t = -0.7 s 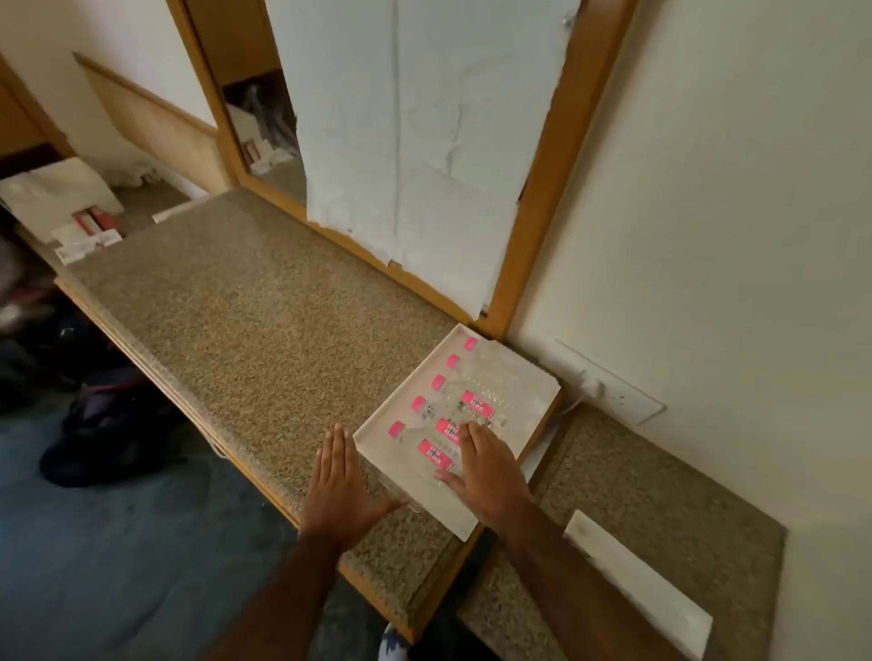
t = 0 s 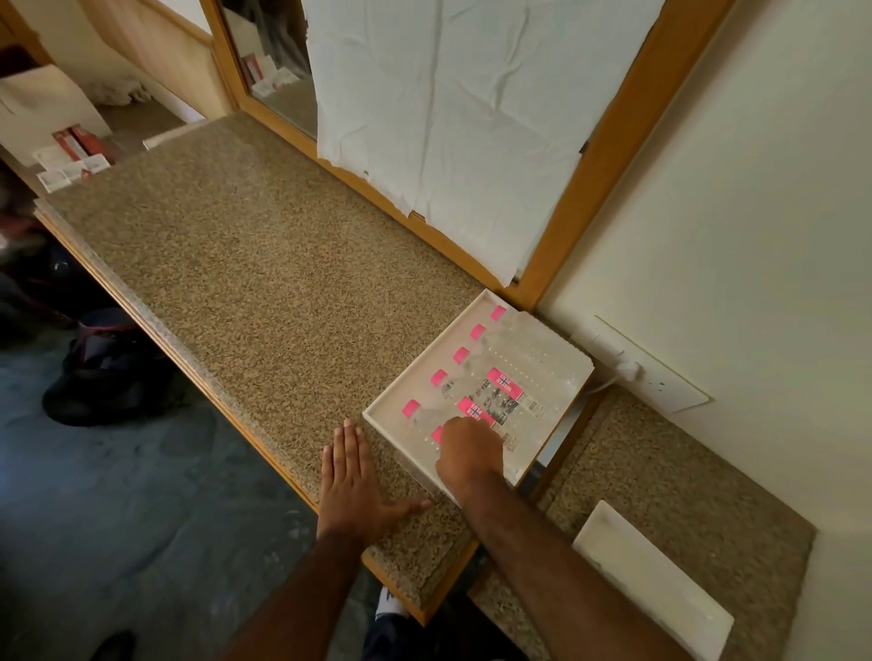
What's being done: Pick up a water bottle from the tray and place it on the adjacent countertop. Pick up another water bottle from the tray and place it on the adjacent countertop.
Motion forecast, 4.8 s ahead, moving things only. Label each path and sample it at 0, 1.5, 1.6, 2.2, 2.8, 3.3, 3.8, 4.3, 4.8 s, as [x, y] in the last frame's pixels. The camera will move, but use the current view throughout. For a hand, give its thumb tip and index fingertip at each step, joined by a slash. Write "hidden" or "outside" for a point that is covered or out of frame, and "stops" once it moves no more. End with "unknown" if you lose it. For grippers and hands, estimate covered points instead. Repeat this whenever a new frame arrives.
clear water bottle with pink cap: [439, 432] [749, 548] [766, 570] [778, 658] [747, 648] [758, 655] stops
left hand: [433, 501]/[357, 432] [624, 634]/[600, 485] [617, 645]/[592, 498] [591, 659]/[560, 531] [592, 660]/[570, 526] outside/[571, 524] [623, 605]/[597, 460] [557, 468]/[495, 344] [441, 478]/[360, 394]
right hand: [452, 455]/[459, 441] [714, 557]/[759, 529] [731, 581]/[775, 558] outside/[780, 648] outside/[750, 639] outside/[773, 633] [853, 533]/outside [669, 403]/[712, 350] [491, 422]/[526, 373]

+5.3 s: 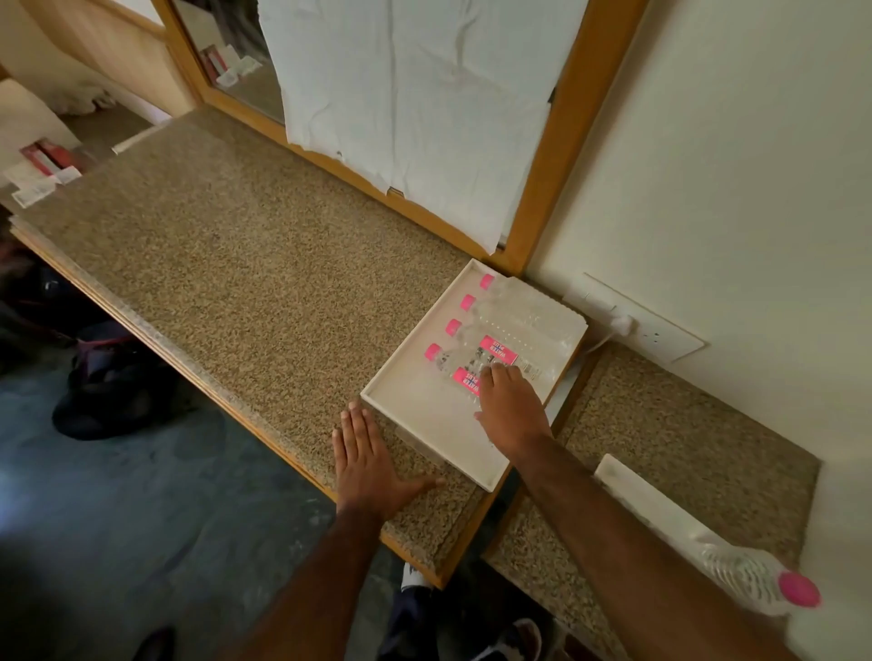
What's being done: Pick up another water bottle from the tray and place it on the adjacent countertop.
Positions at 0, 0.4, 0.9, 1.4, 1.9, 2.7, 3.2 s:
clear water bottle with pink cap: [467, 379] [461, 378] [462, 359] [560, 358] [695, 450] [663, 518] [655, 518]
left hand: [448, 474]/[360, 409] [446, 474]/[362, 410] [447, 470]/[355, 402] [506, 469]/[435, 360] [612, 567]/[581, 431] [600, 600]/[566, 492] [593, 603]/[566, 492]
right hand: [476, 409]/[489, 368] [474, 393]/[482, 372] [452, 384]/[480, 353] [536, 389]/[570, 367] [660, 466]/[714, 443] [636, 533]/[676, 514] [630, 532]/[670, 515]

